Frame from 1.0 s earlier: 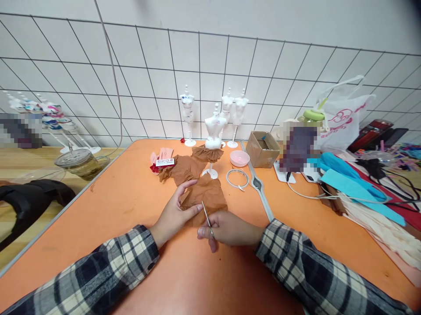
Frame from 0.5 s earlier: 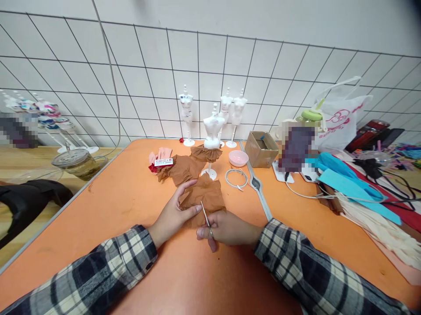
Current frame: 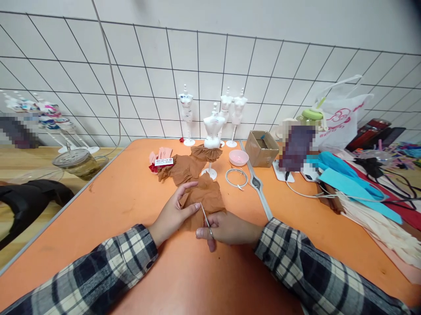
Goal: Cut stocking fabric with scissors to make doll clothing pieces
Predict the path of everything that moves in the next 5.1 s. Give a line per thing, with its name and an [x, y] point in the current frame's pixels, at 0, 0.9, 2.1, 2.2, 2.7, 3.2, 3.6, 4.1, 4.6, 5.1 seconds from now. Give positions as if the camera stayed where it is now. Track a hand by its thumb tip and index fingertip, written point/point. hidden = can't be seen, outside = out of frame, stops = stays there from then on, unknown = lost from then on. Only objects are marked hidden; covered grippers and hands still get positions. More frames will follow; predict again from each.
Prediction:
left hand: [201, 202]/[198, 184] [203, 205]/[199, 184] [204, 209]/[208, 202] [204, 209]/[207, 198] [201, 209]/[203, 191] [202, 208]/[204, 190] [202, 210]/[205, 187] [200, 204]/[203, 185] unknown
right hand: [196, 234]/[209, 246] [196, 236]/[205, 242] [197, 233]/[205, 243] [197, 235]/[205, 243] [197, 238]/[201, 240] [196, 236]/[202, 239] [197, 237]/[205, 242] [197, 239]/[209, 244] [197, 236]/[207, 242] [196, 235]/[211, 248]

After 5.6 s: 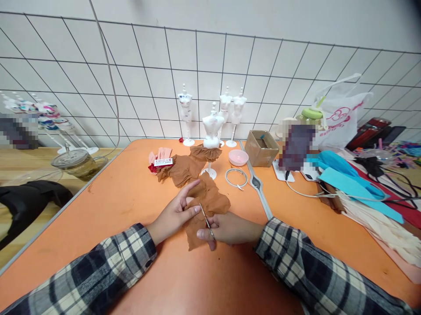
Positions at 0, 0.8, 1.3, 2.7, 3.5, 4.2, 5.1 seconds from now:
left hand: [201, 207]/[199, 182] [199, 205]/[198, 180] [200, 204]/[198, 180] [201, 209]/[198, 182] [202, 211]/[199, 183] [202, 212]/[200, 183] [205, 217]/[202, 221]
right hand: [196, 239]/[209, 245] [197, 239]/[209, 245] [196, 237]/[210, 247] [197, 238]/[206, 244] [198, 236]/[210, 245] [197, 238]/[211, 247] [199, 247]/[208, 247]

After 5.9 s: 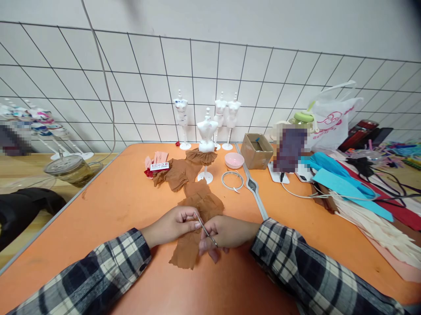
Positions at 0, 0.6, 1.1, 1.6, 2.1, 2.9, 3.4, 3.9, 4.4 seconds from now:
small metal scissors: [207, 232] [207, 231] [208, 230] [225, 237] [223, 197] [200, 193] [197, 199] hidden hidden
large brown stocking fabric: [205, 202] [206, 202] [205, 203] [200, 196] [204, 200] [195, 190] [193, 183] [193, 184] [196, 189]
small brown stocking fabric piece: [185, 250] [187, 249] [186, 251] [189, 235] [190, 210] [191, 206] [191, 209] [193, 213] [193, 218]
left hand: [204, 224]/[200, 230] [205, 225]/[197, 231] [205, 227]/[198, 233] [200, 214]/[201, 218] [182, 190]/[181, 196] [193, 188]/[185, 185] [196, 195]/[199, 197] [195, 204]/[198, 203] [197, 205]/[202, 200]
right hand: [197, 253]/[204, 256] [197, 251]/[202, 257] [198, 243]/[199, 261] [223, 250]/[218, 251] [218, 208]/[227, 203] [193, 206]/[202, 193] [193, 207]/[199, 187] [194, 214]/[199, 194] [194, 212]/[197, 200]

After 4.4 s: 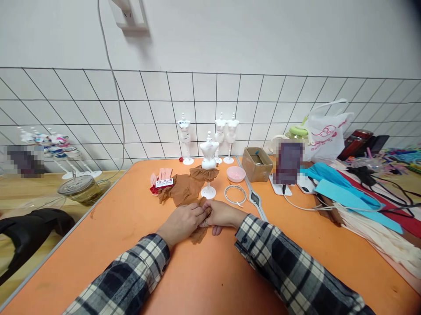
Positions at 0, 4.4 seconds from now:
left hand: [203, 221]/[207, 216] [202, 232]/[200, 227]

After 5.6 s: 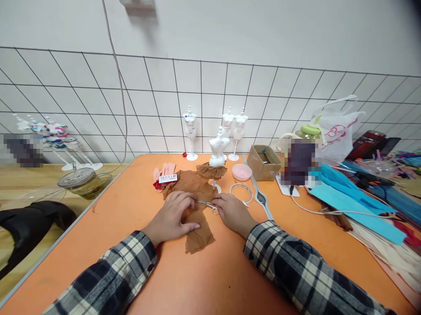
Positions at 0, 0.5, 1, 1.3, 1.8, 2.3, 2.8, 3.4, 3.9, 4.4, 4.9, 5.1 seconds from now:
small brown stocking fabric piece: [199, 234] [203, 239] [202, 226] [204, 238] [204, 238] [204, 238] [204, 238] [204, 238] [204, 238] [204, 238] [208, 242] [207, 242]
left hand: [198, 227]/[194, 213] [206, 237]/[205, 239] [212, 240]/[211, 244] [225, 255]/[224, 259] [226, 247]/[222, 255] [209, 214]/[209, 210] [208, 214]/[208, 220] [206, 214]/[204, 209] [210, 217]/[216, 217] [210, 221]/[214, 225] [213, 217]/[216, 220] [214, 218]/[216, 219]
right hand: [218, 206]/[212, 205] [257, 205]/[251, 197] [252, 195]/[251, 195] [248, 199]/[247, 198] [250, 192]/[250, 193] [214, 212]/[215, 215] [217, 217]/[213, 213] [218, 213]/[219, 216] [216, 217]/[215, 217] [215, 220]/[210, 217] [217, 216]/[213, 206] [217, 218]/[212, 216]

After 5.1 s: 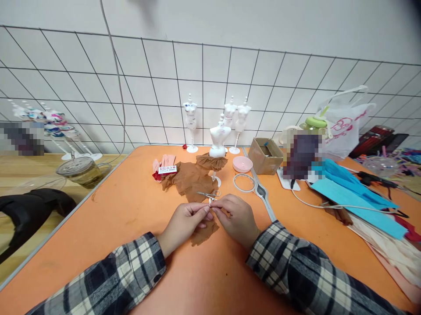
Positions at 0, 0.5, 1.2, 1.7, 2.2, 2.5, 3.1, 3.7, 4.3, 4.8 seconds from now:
short white tape strip: [210, 203] [211, 205] [210, 206] [211, 205] [211, 202] [212, 204] [213, 209] [270, 148] [249, 173] hidden
left hand: [212, 208]/[215, 210] [213, 213]/[213, 219] [210, 213]/[213, 217] [212, 213]/[213, 220] [213, 213]/[216, 211] [212, 212]/[214, 216] [208, 212]/[206, 218] [212, 213]/[208, 218] stops
right hand: [215, 209]/[210, 207] [215, 209]/[212, 209] [214, 212]/[208, 211] [215, 211]/[212, 210] [214, 212]/[210, 208] [212, 210]/[212, 212] [218, 205]/[219, 206] [276, 150]/[274, 148] [257, 169]/[254, 167] [252, 173]/[249, 173]

